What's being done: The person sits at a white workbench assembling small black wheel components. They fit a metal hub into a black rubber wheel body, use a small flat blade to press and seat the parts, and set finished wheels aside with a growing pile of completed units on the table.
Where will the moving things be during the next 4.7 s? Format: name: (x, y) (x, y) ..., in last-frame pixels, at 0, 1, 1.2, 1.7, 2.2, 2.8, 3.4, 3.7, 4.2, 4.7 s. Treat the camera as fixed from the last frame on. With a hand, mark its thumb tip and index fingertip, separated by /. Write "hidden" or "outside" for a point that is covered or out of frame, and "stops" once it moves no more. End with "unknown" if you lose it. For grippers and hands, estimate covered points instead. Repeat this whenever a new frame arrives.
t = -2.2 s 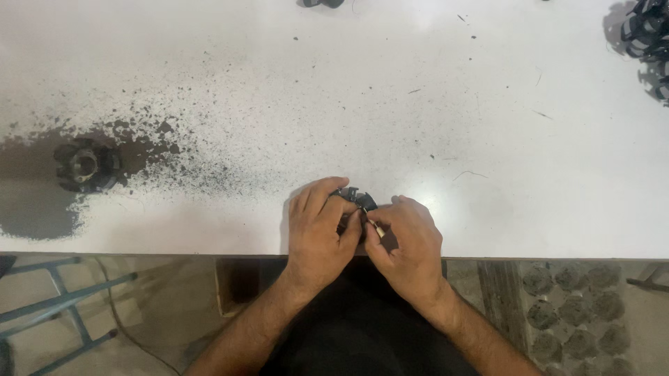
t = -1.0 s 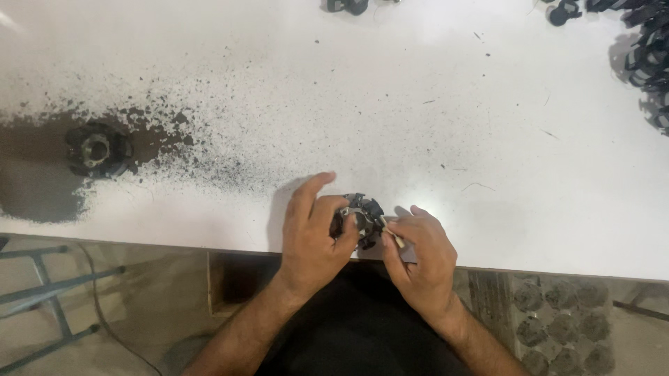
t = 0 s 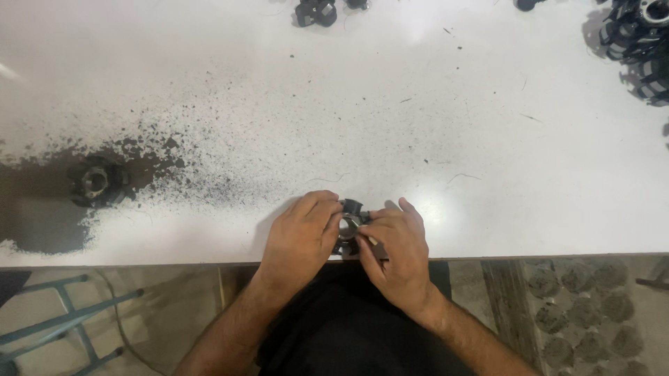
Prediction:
black wheel with metal hub: (347, 226) (350, 226) (387, 207) (502, 150) stops
black wheel with metal hub: (98, 182) (98, 182) (98, 182) (98, 182) (263, 132) (353, 232) (354, 233) (353, 228) stops
small flat blade with taped handle: (366, 234) (362, 221) (411, 213) (454, 198) (450, 199) (386, 228) (380, 227) (375, 233) stops
left hand: (339, 217)/(337, 205) (337, 224)/(333, 218) (288, 217)/(276, 198) (206, 169)/(165, 127) (290, 146)/(246, 91) (366, 252)/(351, 214) (356, 250)/(358, 233) (353, 232)/(348, 216) (353, 229)/(349, 218) (358, 223)/(352, 221)
right hand: (359, 237)/(363, 227) (357, 232)/(359, 225) (401, 211)/(406, 204) (452, 202)/(462, 194) (450, 204)/(459, 195) (383, 231)/(390, 223) (374, 229)/(381, 218) (372, 238)/(380, 228) (371, 234)/(375, 227) (368, 234)/(373, 228)

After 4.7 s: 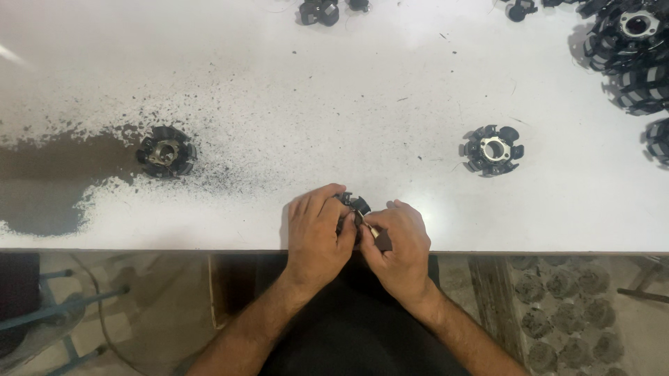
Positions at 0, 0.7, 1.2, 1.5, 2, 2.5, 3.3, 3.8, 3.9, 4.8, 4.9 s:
black wheel with metal hub: (349, 216) (345, 218) (341, 220) (341, 220) (346, 223) (345, 224) (416, 143) stops
black wheel with metal hub: (166, 153) (166, 153) (166, 153) (166, 153) (166, 153) (166, 153) (165, 153) (279, 177) (310, 191) (329, 201) (330, 202)
small flat blade with taped handle: (370, 228) (369, 228) (371, 221) (371, 219) (363, 229) (362, 230) (465, 199) (403, 197) (397, 203) (351, 208) (352, 207)
left hand: (353, 216)/(347, 214) (350, 219)/(344, 215) (337, 208)/(336, 196) (334, 219)/(333, 211) (338, 214)/(334, 203) (329, 220)/(330, 208) (170, 168)/(116, 150) (284, 197)/(253, 142) (307, 210)/(293, 154) (328, 202)/(325, 192) (326, 202)/(323, 191)
right hand: (363, 226)/(367, 220) (363, 227)/(367, 219) (365, 218)/(371, 213) (363, 217)/(368, 212) (357, 231)/(360, 222) (354, 232)/(358, 222) (466, 204)/(477, 199) (401, 199)/(404, 192) (399, 207)/(403, 199) (348, 211)/(348, 201) (348, 210)/(350, 201)

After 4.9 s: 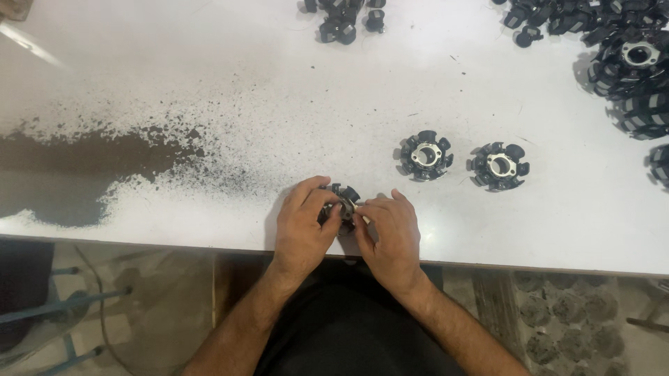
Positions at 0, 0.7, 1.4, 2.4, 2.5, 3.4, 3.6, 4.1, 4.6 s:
black wheel with metal hub: (340, 208) (340, 208) (338, 211) (338, 211) (338, 212) (341, 217) (342, 217) (349, 213) (370, 196)
small flat blade with taped handle: (361, 214) (360, 214) (361, 215) (366, 208) (365, 209) (357, 219) (375, 220) (421, 222) (427, 225)
left hand: (336, 208)/(334, 198) (342, 208)/(335, 210) (333, 204)/(327, 199) (331, 206)/(332, 195) (335, 212)/(339, 202) (332, 211)/(330, 204) (332, 211)/(329, 203) (254, 211)/(230, 188) (399, 220)/(382, 155)
right hand: (357, 217)/(359, 208) (355, 216)/(357, 208) (358, 215)/(359, 208) (358, 210)/(363, 200) (357, 210)/(361, 199) (353, 224)/(353, 210) (351, 222)/(349, 210) (435, 223)/(443, 214) (463, 176)/(492, 165)

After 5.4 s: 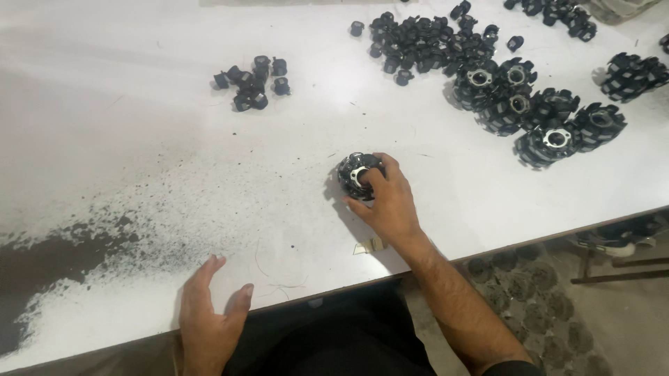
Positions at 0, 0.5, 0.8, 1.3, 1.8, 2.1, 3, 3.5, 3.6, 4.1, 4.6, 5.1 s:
black wheel with metal hub: (362, 175) (489, 117) stops
small flat blade with taped handle: (369, 247) (369, 247) (370, 246) (413, 217) (407, 227) (404, 231) (402, 229) (400, 224) (385, 231) (371, 234) (375, 234) (327, 238)
small black plastic bobbin: hidden hidden hidden hidden hidden hidden (276, 238) (277, 250) (276, 248) (274, 250) (291, 258) (302, 265)
left hand: (251, 286)/(213, 257) (259, 283)/(233, 261) (314, 276)/(289, 239) outside/(216, 364) (253, 240)/(246, 228) (273, 134)/(258, 107) (287, 247)/(265, 215) (278, 261)/(275, 236) (269, 260)/(275, 239) (297, 266)/(264, 239) (295, 268)/(292, 244) (312, 269)/(298, 239)
right hand: (349, 202)/(367, 181) (436, 188)/(442, 182) (372, 258)/(370, 237) (408, 226)/(427, 213) unknown

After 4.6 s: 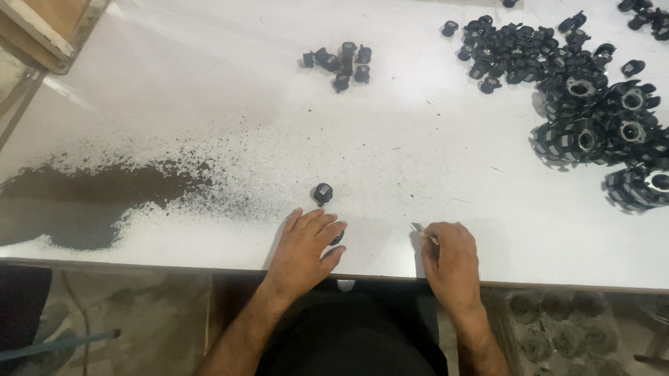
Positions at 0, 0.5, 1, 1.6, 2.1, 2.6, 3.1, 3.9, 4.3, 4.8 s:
small flat blade with taped handle: (423, 233) (376, 224) (377, 237) (371, 268) (365, 271) (365, 271) (362, 272) (364, 279) (364, 275) (372, 258)
small black plastic bobbin: (336, 236) (345, 245) (361, 247) (359, 248) (356, 245) stops
left hand: (337, 246)/(340, 223) (353, 251)/(347, 220) (348, 257)/(352, 246) (350, 258)/(349, 250) (347, 257)/(347, 250) (345, 260)/(345, 252) (351, 262)/(351, 253) (345, 259)/(344, 253) (346, 258)/(347, 252) (343, 256)/(343, 246)
right hand: (425, 241)/(427, 233) (360, 264)/(367, 234) (360, 261)/(370, 246) (366, 270)/(375, 262) (360, 271)/(364, 262) (359, 270)/(363, 260) (357, 272)/(361, 263) (358, 277)/(360, 270) (358, 271)/(360, 265) (374, 266)/(368, 258)

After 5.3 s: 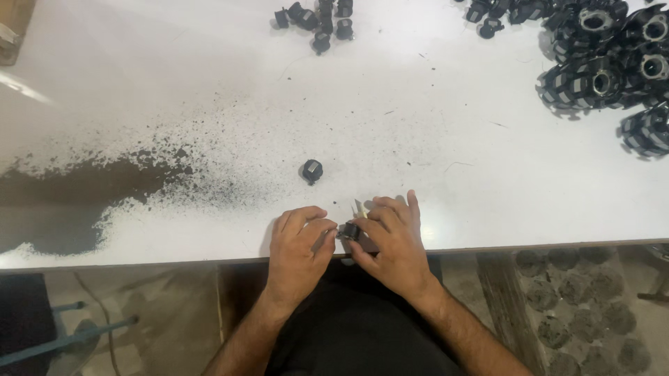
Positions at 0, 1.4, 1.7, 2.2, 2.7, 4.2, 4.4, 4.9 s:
small flat blade with taped handle: (360, 210) (362, 215) (370, 237) (365, 254) (404, 208) (367, 221) (368, 212) (363, 253)
small black plastic bobbin: (349, 231) (351, 235) (353, 236) (354, 235) (385, 196) (449, 127) stops
small black plastic bobbin: (311, 170) (311, 170) (311, 170) (311, 170) (311, 170) (355, 233) stops
left hand: (333, 235)/(332, 225) (336, 240)/(329, 238) (342, 241)/(334, 240) (342, 244)/(338, 245) (316, 214)/(306, 201) (343, 245)/(342, 236) stops
right hand: (352, 246)/(355, 221) (353, 249)/(358, 228) (365, 247)/(368, 240) (360, 257)/(361, 247) (402, 215)/(403, 207) (355, 246)/(366, 230) (356, 247)/(367, 226) (358, 253)/(362, 245)

